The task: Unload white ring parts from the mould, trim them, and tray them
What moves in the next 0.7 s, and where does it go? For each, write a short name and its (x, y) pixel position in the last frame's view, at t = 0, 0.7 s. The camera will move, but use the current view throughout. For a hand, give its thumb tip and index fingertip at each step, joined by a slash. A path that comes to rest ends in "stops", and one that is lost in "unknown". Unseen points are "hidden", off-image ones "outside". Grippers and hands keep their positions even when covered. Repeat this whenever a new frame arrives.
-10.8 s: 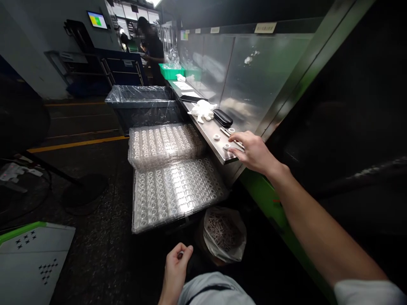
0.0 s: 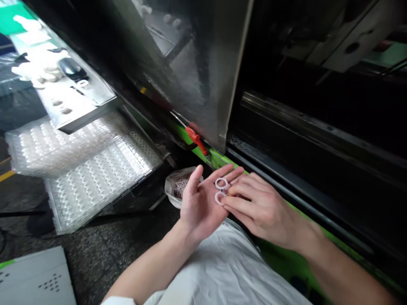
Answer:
white plastic ring: (221, 183) (273, 170)
white plastic ring: (220, 197) (301, 170)
left hand: (204, 164)/(233, 167) (304, 169)/(291, 178)
right hand: (229, 205)/(219, 206) (311, 172)/(299, 179)

